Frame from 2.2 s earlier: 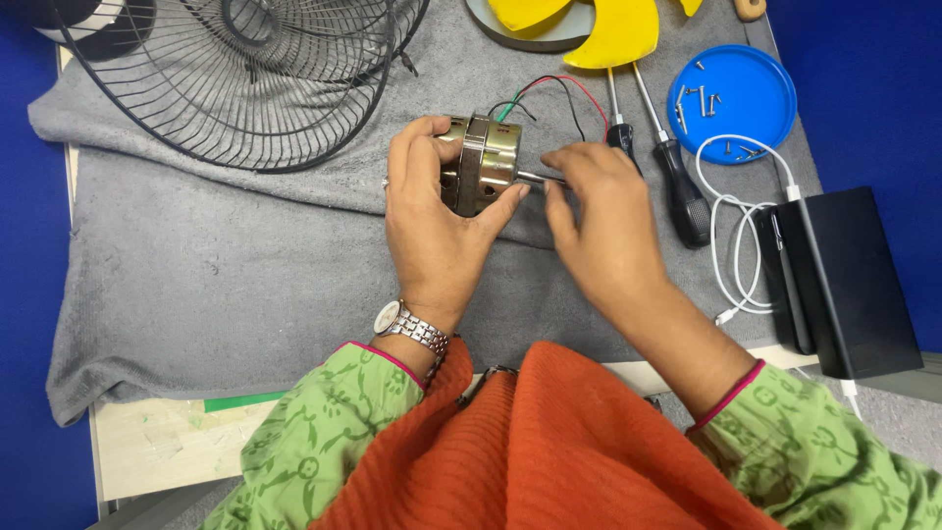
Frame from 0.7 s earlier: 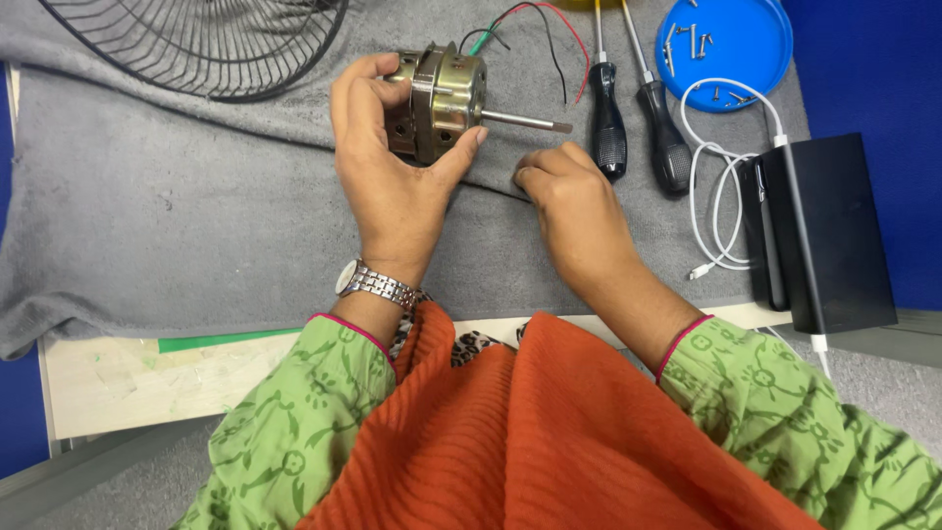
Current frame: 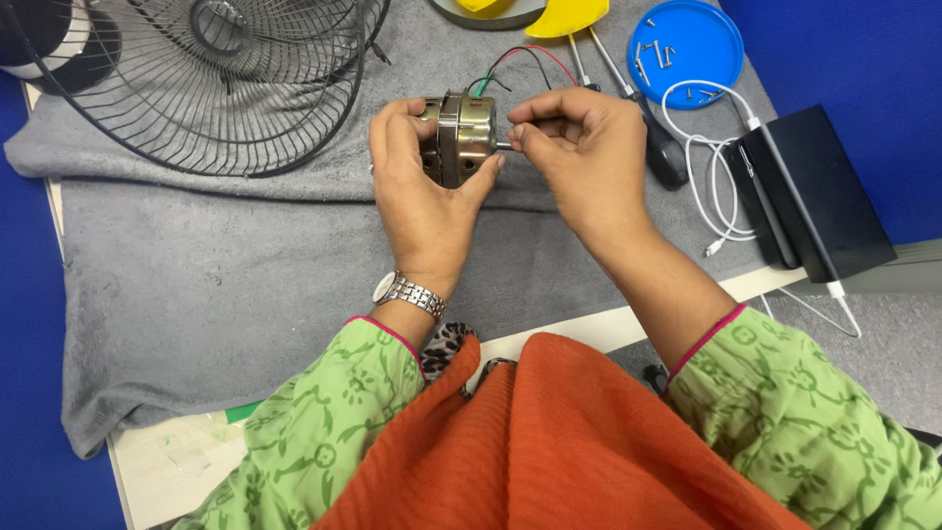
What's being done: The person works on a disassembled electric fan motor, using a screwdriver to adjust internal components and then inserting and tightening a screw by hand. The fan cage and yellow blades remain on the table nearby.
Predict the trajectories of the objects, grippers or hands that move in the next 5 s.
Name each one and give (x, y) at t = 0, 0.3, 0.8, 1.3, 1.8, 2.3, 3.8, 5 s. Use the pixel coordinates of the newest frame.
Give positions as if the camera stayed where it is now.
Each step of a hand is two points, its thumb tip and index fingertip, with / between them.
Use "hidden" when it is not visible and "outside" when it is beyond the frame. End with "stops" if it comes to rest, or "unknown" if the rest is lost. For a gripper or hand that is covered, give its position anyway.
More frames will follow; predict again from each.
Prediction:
right hand: (519, 130)/(513, 117) (501, 130)/(494, 115) (496, 108)/(500, 83) (487, 111)/(491, 87) (472, 120)/(466, 94) (476, 122)/(470, 108) (478, 128)/(476, 110) (472, 132)/(472, 118)

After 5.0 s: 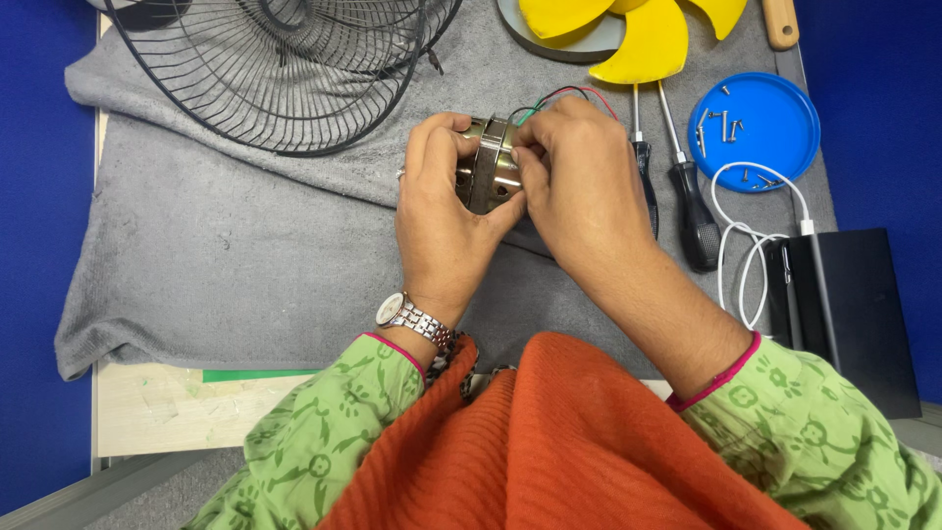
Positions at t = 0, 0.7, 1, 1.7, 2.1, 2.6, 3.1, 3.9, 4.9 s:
right hand: (520, 158)/(524, 144) (521, 148)/(528, 139) (548, 133)/(551, 126) (529, 152)/(534, 137) (521, 153)/(525, 139) (531, 149)/(528, 139) (528, 150)/(529, 140) (526, 155)/(527, 140) (541, 150)/(541, 136)

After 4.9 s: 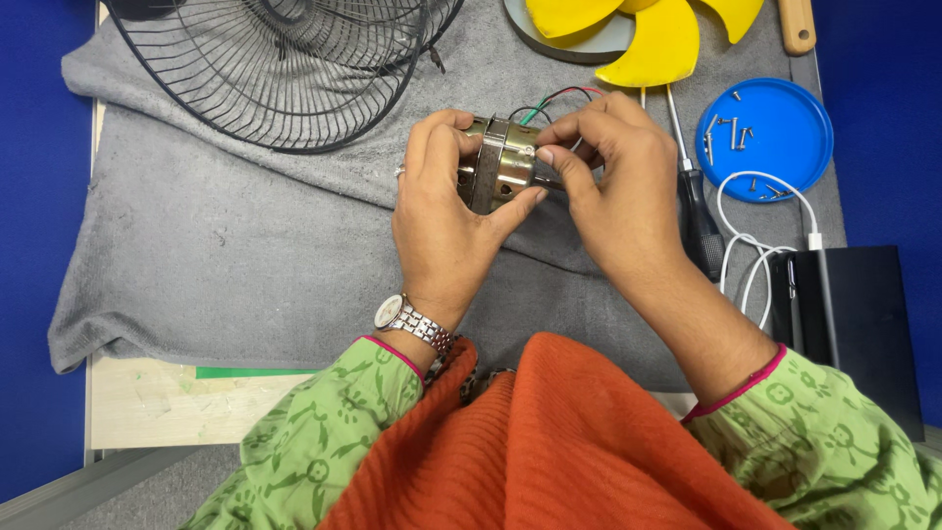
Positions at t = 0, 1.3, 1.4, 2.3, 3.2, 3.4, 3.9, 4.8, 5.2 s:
metal fan motor with wires: (493, 163) (495, 164) (497, 163) (498, 165) (493, 170) (493, 171) (495, 192) stops
left hand: (539, 194)/(474, 147) (532, 200)/(479, 131) (532, 200)/(481, 134) (536, 197)/(483, 141) (529, 191)/(480, 154) (528, 189)/(478, 154) (526, 212)/(485, 184) (534, 217)/(489, 177) (533, 216)/(491, 175)
right hand: (548, 153)/(548, 139) (533, 151)/(529, 135) (534, 148)/(530, 137) (533, 155)/(538, 141) (526, 161)/(536, 151) (524, 162)/(534, 149) (530, 184)/(530, 173) (533, 174)/(529, 167) (539, 171)/(529, 169)

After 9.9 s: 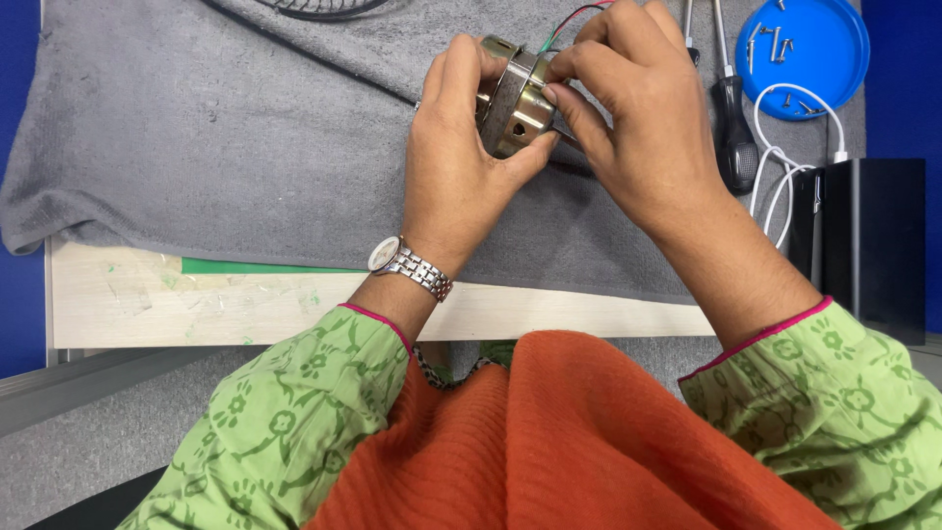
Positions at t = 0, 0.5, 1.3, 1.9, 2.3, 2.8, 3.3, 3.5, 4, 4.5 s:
metal fan motor with wires: (511, 99) (512, 100) (509, 99) (511, 100) (512, 100) (510, 102) (509, 106) (513, 104) (521, 103) (531, 94)
right hand: (559, 100)/(568, 80) (559, 94)/(568, 84) (559, 87)/(567, 81) (562, 82)/(557, 77) (601, 97)/(554, 68) (610, 123)/(555, 87) (599, 128)/(552, 83) (603, 132)/(558, 86) (609, 138)/(571, 77) (592, 149)/(578, 72)

